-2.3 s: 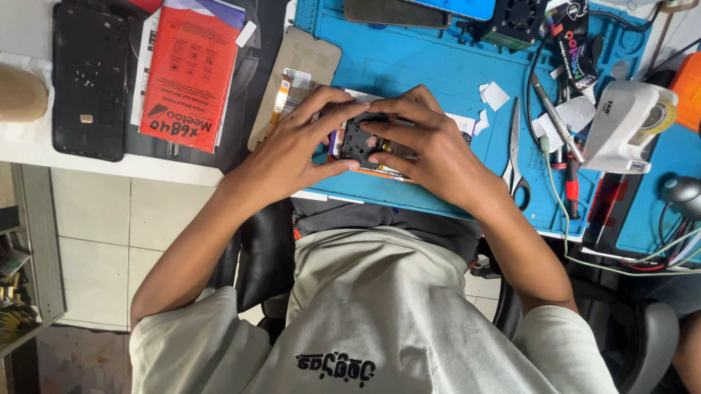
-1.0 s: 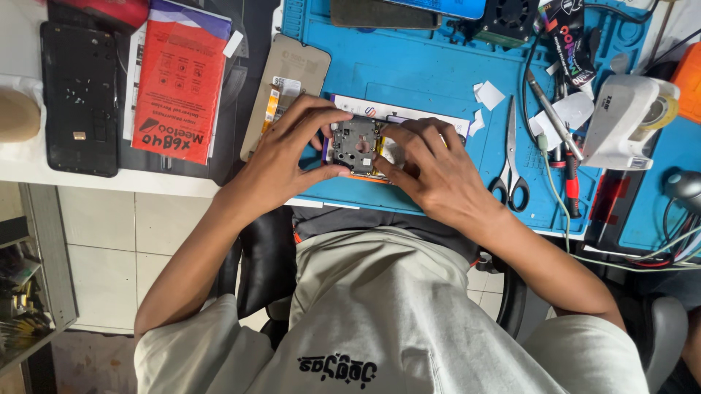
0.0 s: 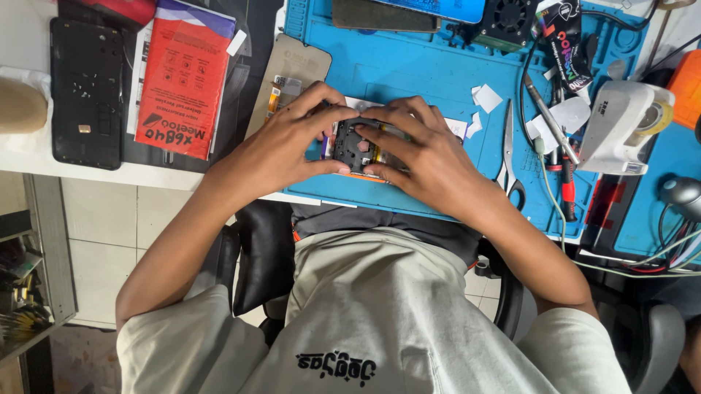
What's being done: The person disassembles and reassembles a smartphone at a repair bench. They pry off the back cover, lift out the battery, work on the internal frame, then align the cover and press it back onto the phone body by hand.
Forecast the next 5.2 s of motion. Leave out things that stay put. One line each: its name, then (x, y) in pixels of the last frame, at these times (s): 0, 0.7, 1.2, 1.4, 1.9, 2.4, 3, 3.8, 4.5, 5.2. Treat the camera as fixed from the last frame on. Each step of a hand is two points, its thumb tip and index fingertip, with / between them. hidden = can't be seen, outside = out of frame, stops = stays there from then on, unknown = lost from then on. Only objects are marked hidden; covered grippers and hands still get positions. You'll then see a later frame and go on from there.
right hand: (370, 174)/(361, 134) (385, 163)/(372, 146) (386, 156)/(380, 144) (396, 139)/(395, 131) (377, 160)/(378, 145) (387, 144)/(383, 137) (387, 144)/(384, 136) (395, 154)/(380, 146) (388, 150)/(387, 138) (385, 145)/(383, 127)

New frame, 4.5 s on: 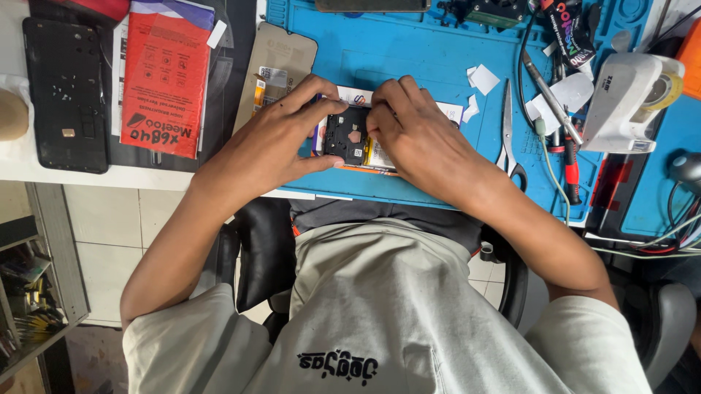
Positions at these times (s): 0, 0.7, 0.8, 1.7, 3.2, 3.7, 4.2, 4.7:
opened smartphone body with battery: (388, 142) (388, 142) (388, 142) (388, 142) (388, 142) (389, 143) (390, 143) (418, 118)
black plastic motherboard cover: (346, 136) (347, 136) (346, 136) (347, 135) (345, 135) (346, 138) (349, 139) (402, 83)
left hand: (339, 166)/(338, 113) (338, 165)/(340, 112) (339, 165)/(342, 113) (334, 158)/(337, 108) (331, 164)/(333, 112) (332, 163)/(337, 104) (336, 173)/(336, 103) (372, 122)/(371, 35)
right hand: (382, 138)/(381, 126) (379, 133)/(375, 115) (364, 150)/(362, 112) (357, 162)/(343, 103) (355, 161)/(355, 110) (363, 129)/(352, 104) (358, 117)/(348, 104) (442, 80)/(445, 66)

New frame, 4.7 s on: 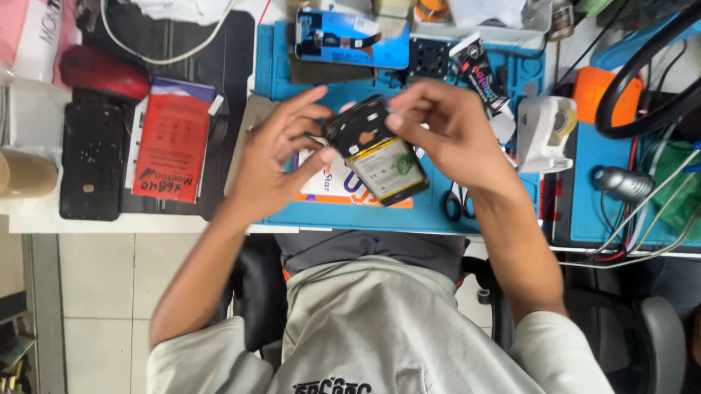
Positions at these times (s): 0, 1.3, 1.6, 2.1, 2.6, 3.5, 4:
opened smartphone body with battery: (378, 153) (428, 197) (423, 194) (411, 193) (421, 197) (429, 194) (428, 190)
black plastic motherboard cover: (359, 126) (440, 160) (433, 163) (409, 160) (420, 161) (435, 160) (432, 159)
left hand: (339, 156)/(331, 94) (419, 167)/(419, 146) (440, 176)/(424, 149) (438, 170)/(411, 146) (443, 168)/(419, 148) (458, 175)/(431, 145) (463, 168)/(424, 154)
right hand: (390, 122)/(391, 112) (485, 187)/(495, 159) (475, 187)/(483, 166) (464, 195)/(468, 160) (465, 184)/(472, 158) (478, 180)/(488, 156) (486, 174)/(489, 153)

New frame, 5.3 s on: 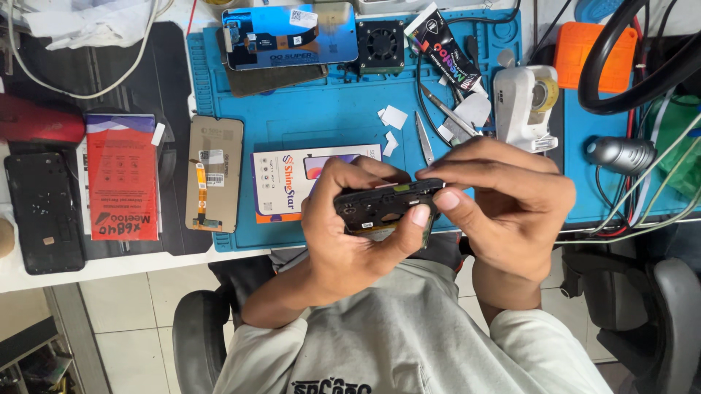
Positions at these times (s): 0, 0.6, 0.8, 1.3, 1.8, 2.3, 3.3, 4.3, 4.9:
opened smartphone body with battery: (389, 216) (388, 219) (388, 221) (391, 222) (386, 213) (375, 215) (366, 200) (359, 215) (359, 218)
black plastic motherboard cover: (386, 206) (380, 202) (381, 202) (384, 205) (372, 192) (359, 184) (368, 196) (427, 237) (428, 229)
left hand: (425, 213)/(378, 190) (411, 200)/(375, 187) (409, 202)/(372, 188) (416, 204)/(376, 192) (401, 189)/(368, 177) (337, 170)/(354, 132) (298, 180)/(379, 158) (374, 199)/(372, 173) (397, 204)/(392, 182)
right hand: (437, 193)/(436, 165) (433, 191)/(427, 164) (434, 193)/(426, 164) (435, 191)/(432, 174) (421, 193)/(442, 147) (396, 201)/(407, 171) (398, 201)/(414, 180) (460, 230)/(471, 222) (466, 221)/(471, 210)

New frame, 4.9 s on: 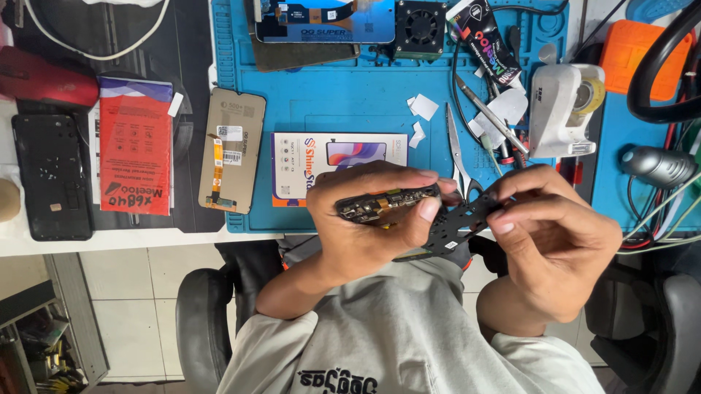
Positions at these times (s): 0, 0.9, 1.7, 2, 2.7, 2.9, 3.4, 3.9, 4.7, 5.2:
black plastic motherboard cover: (456, 228) (456, 235) (449, 232) (445, 226) (445, 227) (454, 220) (407, 198) (393, 197) (382, 200) (381, 196)
left hand: (431, 200)/(429, 176) (435, 210)/(439, 184) (434, 209)/(441, 177) (431, 202)/(436, 174) (429, 204)/(434, 174) (407, 194)/(422, 165) (290, 173)/(409, 163) (296, 164)/(415, 155) (323, 203)/(408, 163) (320, 193)/(399, 154)
right hand: (498, 222)/(504, 212) (477, 220)/(473, 200) (457, 217)/(461, 196) (456, 215)/(454, 191) (459, 212)/(462, 194) (480, 206)/(497, 183) (439, 196)/(457, 179) (424, 189)/(438, 179) (375, 241)/(422, 185) (374, 239)/(413, 176)

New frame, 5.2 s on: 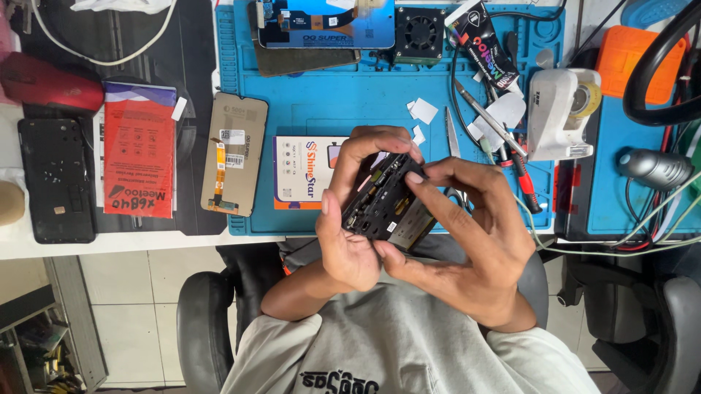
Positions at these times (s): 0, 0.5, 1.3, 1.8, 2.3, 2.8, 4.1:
opened smartphone body with battery: (392, 206) (398, 205) (397, 202) (398, 212) (406, 211) (400, 205) (401, 208)
left hand: (325, 194)/(401, 156) (333, 194)/(406, 158) (332, 193)/(394, 149) (399, 182)/(411, 143) (416, 198)/(424, 144) (422, 199)/(407, 178) (416, 193)/(400, 175)
right hand: (376, 240)/(416, 178) (379, 246)/(416, 179) (362, 245)/(400, 176) (420, 191)/(419, 165) (433, 204)/(439, 193) (428, 205)/(441, 201) (432, 206)/(448, 172)

